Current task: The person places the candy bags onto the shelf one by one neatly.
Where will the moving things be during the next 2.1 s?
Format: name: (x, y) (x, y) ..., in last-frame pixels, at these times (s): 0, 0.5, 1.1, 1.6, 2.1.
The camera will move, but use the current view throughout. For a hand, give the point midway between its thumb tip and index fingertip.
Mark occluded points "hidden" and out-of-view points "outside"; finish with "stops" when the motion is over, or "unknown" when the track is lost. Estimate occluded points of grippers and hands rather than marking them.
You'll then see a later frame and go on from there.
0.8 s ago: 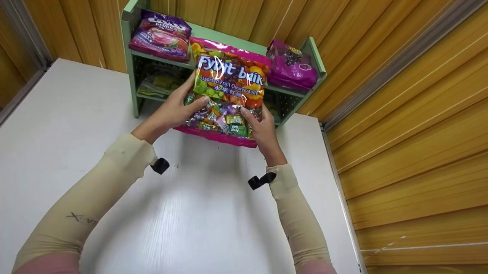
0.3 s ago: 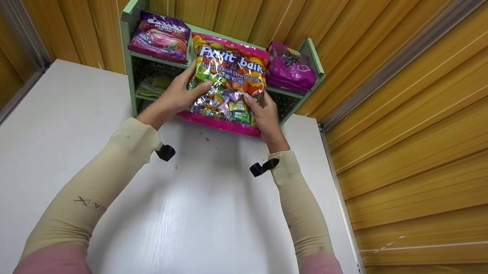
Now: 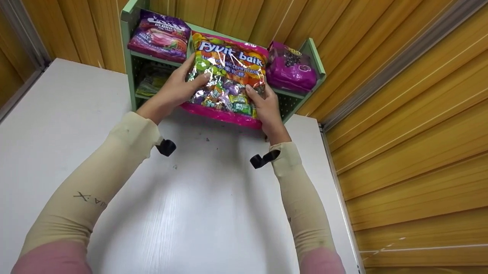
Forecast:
colorful assorted fruit candy bag: (226, 79) (227, 71) (230, 69) (228, 61) (228, 56)
left hand: (205, 64) (208, 70) (215, 72) (210, 67) (215, 61)
right hand: (257, 82) (258, 71) stops

